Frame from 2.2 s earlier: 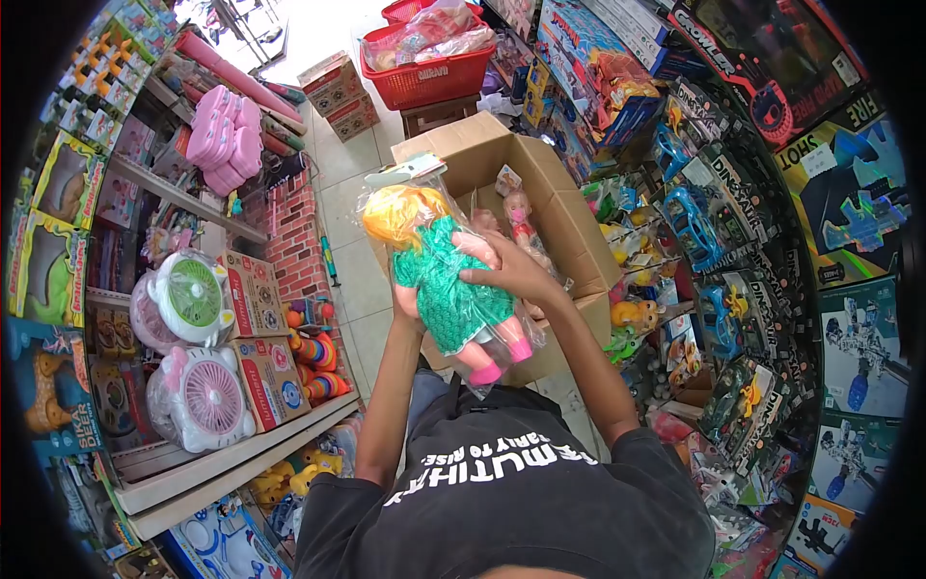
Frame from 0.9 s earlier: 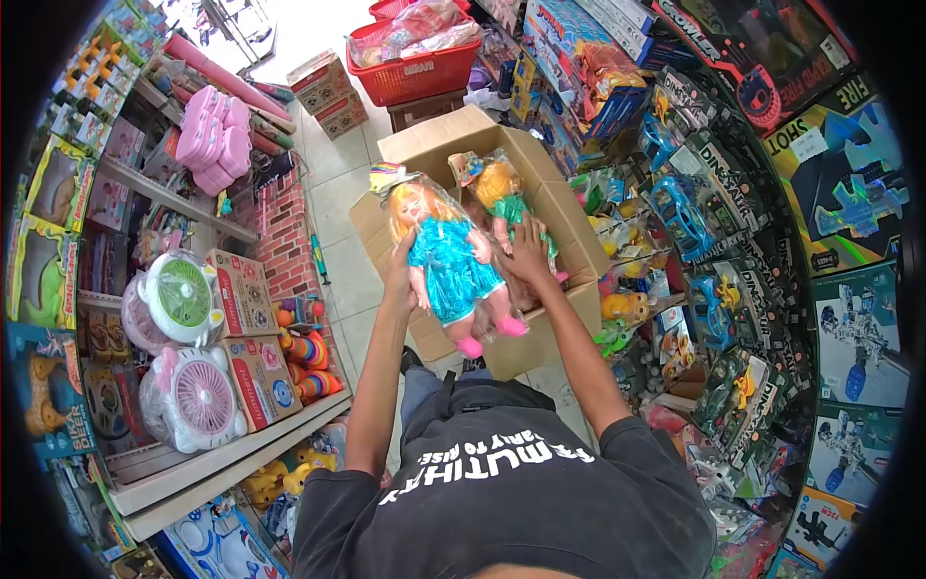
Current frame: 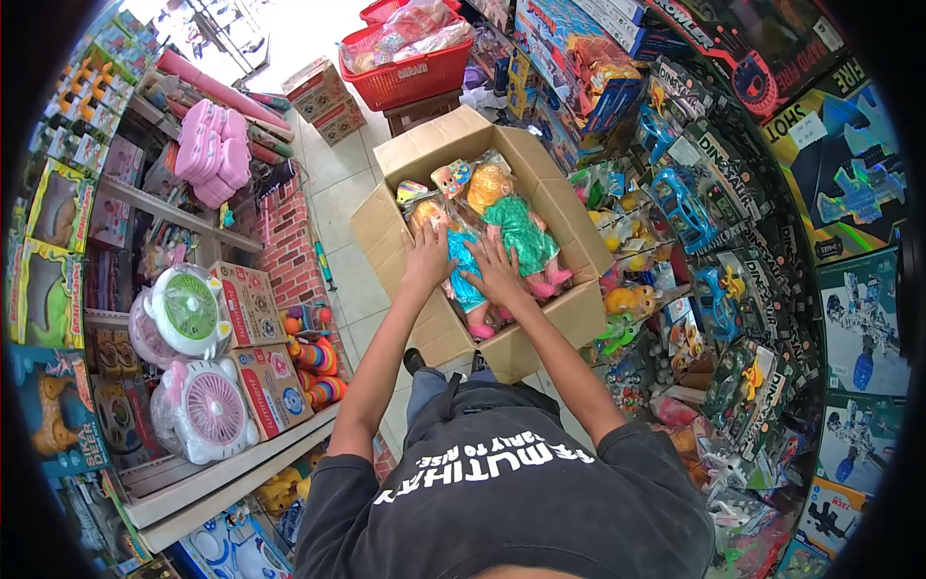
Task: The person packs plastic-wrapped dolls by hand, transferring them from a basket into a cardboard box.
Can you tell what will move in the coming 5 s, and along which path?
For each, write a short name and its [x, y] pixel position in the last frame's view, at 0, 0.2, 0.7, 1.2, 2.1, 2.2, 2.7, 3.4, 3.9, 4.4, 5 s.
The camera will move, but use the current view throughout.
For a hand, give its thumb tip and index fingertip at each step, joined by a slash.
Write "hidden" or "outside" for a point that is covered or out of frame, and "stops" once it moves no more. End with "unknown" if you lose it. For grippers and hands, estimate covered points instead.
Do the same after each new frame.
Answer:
large wrapped doll in red dress: [409, 25] [409, 25] [409, 25] [409, 25] [409, 25] [409, 25] [409, 25] [398, 36] [387, 25] outside [331, 21]
left hand: [455, 265]/[439, 221] [455, 271]/[441, 223] [409, 277]/[412, 261] [328, 340]/[329, 341] [297, 233]/[301, 235] [296, 225]/[300, 226] [290, 129]/[295, 129] [340, 49]/[336, 45] [333, 40]/[333, 38] [308, 46]/[316, 51] [324, 14]/[329, 12]
right hand: [463, 275]/[469, 241] [463, 272]/[468, 240] [449, 316]/[450, 306] [406, 362]/[410, 361] [323, 210]/[329, 216] [324, 197]/[329, 203] [319, 110]/[323, 113] [379, 47]/[380, 30] [380, 21]/[380, 20] outside [344, 3]/[346, 7]

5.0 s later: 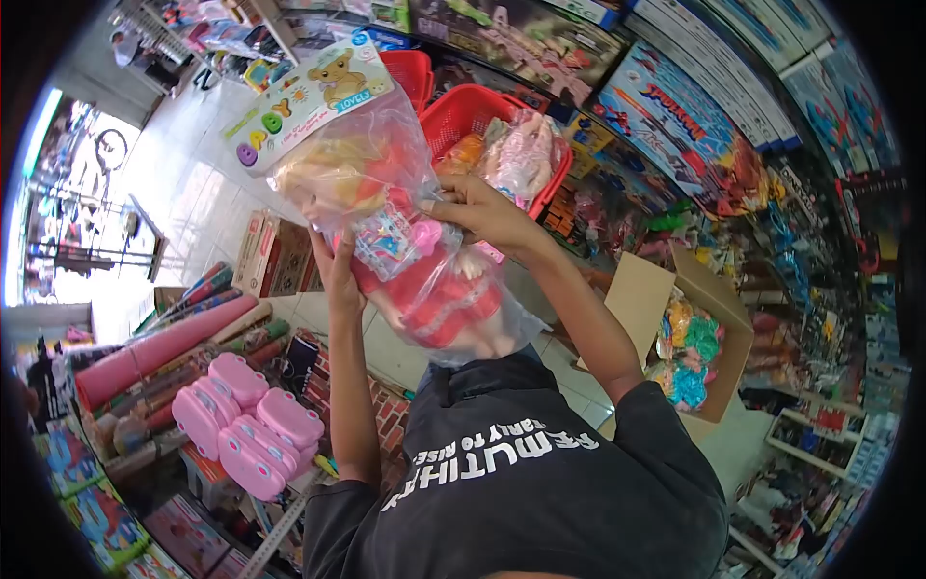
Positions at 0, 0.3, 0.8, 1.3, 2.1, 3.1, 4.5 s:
large wrapped doll in red dress: [398, 246] [400, 207] [424, 159] [406, 147] [420, 151] [379, 195] hidden
wrapped doll in white floral dress: [518, 159] [519, 164] [515, 169] [497, 172] [532, 209] [429, 160] hidden
wrapped doll in gold dress: hidden hidden hidden hidden hidden [472, 199] [478, 217]
left hand: [348, 230]/[323, 204] [353, 193]/[357, 179] [395, 122]/[403, 121] [395, 102]/[410, 108] [392, 114]/[410, 112] [333, 175]/[361, 165] unknown
right hand: [427, 207]/[417, 205] [504, 193]/[514, 163] [495, 226]/[509, 191] [478, 203]/[489, 198] [580, 215]/[592, 200] [439, 152]/[438, 134] [482, 215]/[467, 205]

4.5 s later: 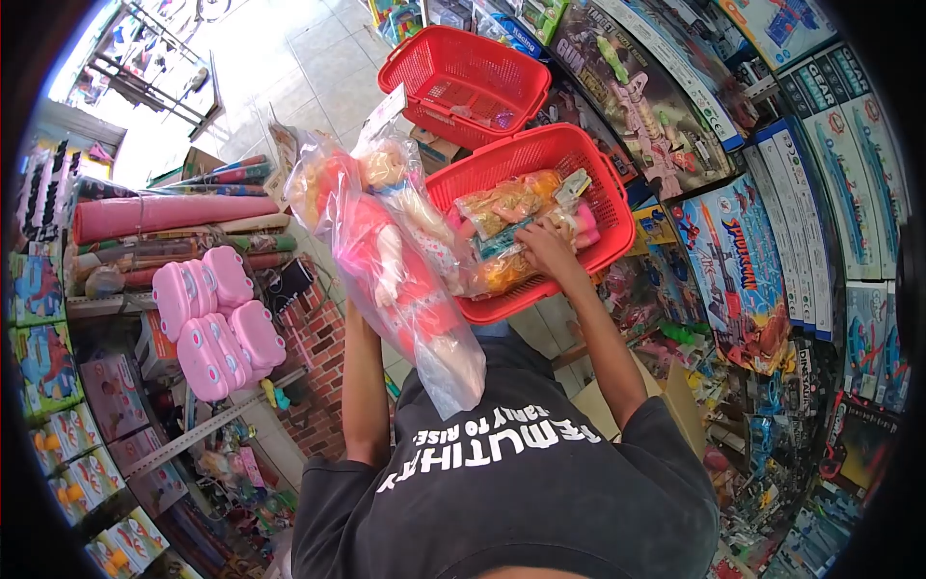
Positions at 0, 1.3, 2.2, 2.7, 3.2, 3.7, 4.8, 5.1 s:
large wrapped doll in red dress: hidden [515, 370] [623, 456] [673, 398] [658, 429] [677, 415] [671, 429] [670, 420]
wrapped doll in white floral dress: hidden hidden [676, 479] [681, 443] [672, 470] [685, 452] [651, 490] [636, 498]
wrapped doll in gold dress: [524, 253] [579, 441] [625, 538] [615, 525] [638, 481] [650, 468] [657, 447] [657, 447]
right hand: [527, 254]/[520, 238] [525, 487]/[567, 475] [622, 567]/[626, 562] [623, 560]/[624, 556] [633, 482]/[642, 502] [645, 477]/[651, 489] [639, 506]/[641, 505] [637, 505]/[638, 524]

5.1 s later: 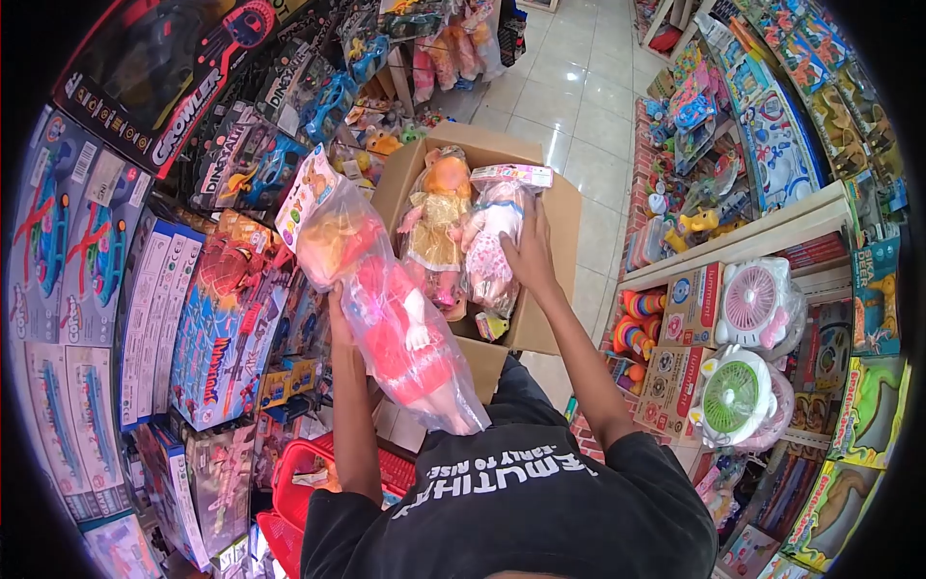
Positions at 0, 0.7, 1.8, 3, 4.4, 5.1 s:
large wrapped doll in red dress: [385, 301] [388, 325] [421, 396] [365, 509] [357, 496] [335, 491]
left hand: [337, 282]/[364, 266] [340, 311]/[359, 296] [370, 411]/[375, 387] [341, 552]/[311, 537] [364, 522]/[347, 513] [445, 412]/[408, 383]
right hand: [503, 231]/[526, 200] [464, 253]/[475, 216] [457, 440]/[436, 379] [364, 531]/[352, 505] [392, 528]/[383, 513] [496, 397]/[502, 381]

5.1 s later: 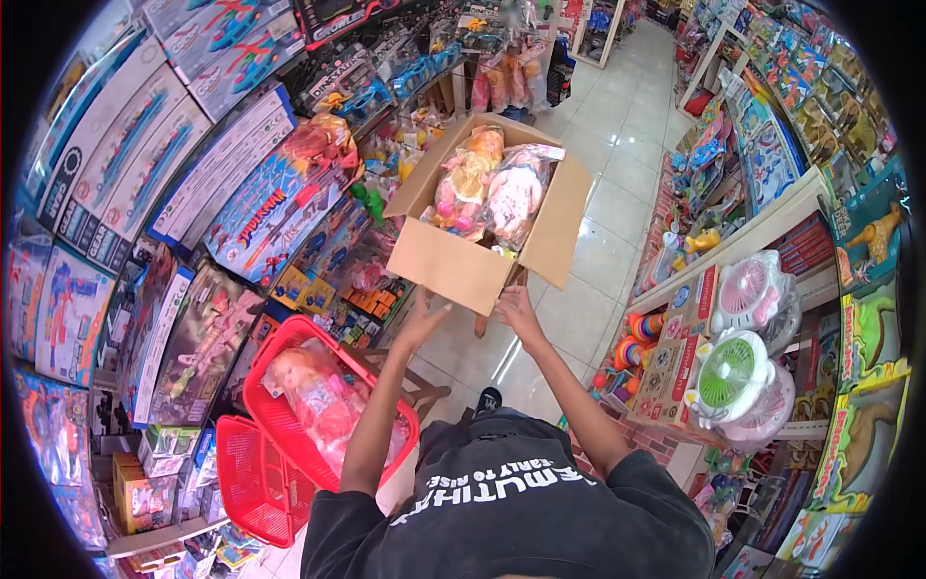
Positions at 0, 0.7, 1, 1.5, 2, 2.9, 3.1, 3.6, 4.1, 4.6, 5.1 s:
left hand: [448, 307]/[421, 280] [469, 212]/[463, 188] [470, 217]/[469, 193] [465, 196]/[470, 180] [467, 201]/[480, 190] [419, 200]/[411, 181] [417, 196]/[407, 181] [454, 177]/[449, 154] [505, 180]/[509, 162] [502, 177]/[506, 161] [448, 167]/[448, 148]
right hand: [497, 300]/[505, 291] [524, 224]/[537, 206] [499, 230]/[508, 209] [537, 203]/[548, 195] [583, 227]/[583, 222] [497, 197]/[511, 181] [499, 177]/[512, 162] [498, 174]/[512, 156] [560, 147]/[571, 148] [567, 138]/[555, 135] [525, 170]/[531, 157]

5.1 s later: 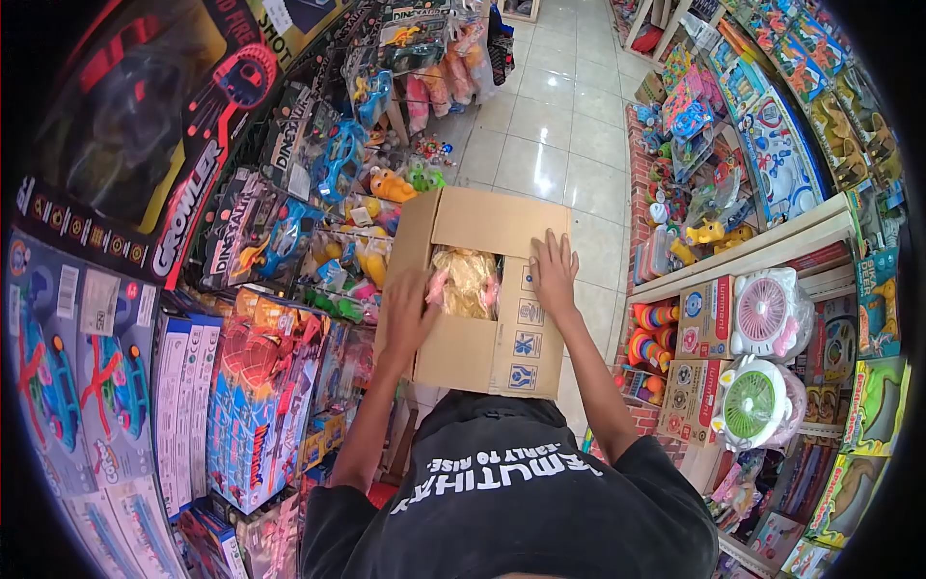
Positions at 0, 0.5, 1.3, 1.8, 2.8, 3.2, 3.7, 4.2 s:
large cardboard box: [475, 292] [468, 293] [495, 297] [498, 294] [492, 300] [492, 302] [489, 311] [488, 312]
left hand: [442, 304]/[431, 275] [389, 319]/[367, 298] [489, 294]/[480, 258] [495, 288]/[482, 257] [488, 304]/[489, 276] [480, 302]/[484, 272] [466, 290]/[479, 265] [472, 288]/[484, 265]
right hand: [534, 265]/[538, 243] [498, 295]/[512, 259] [496, 296]/[512, 261] [499, 285]/[513, 256] [483, 344]/[490, 315] [464, 345]/[468, 315] [465, 350]/[465, 325] [473, 366]/[474, 354]

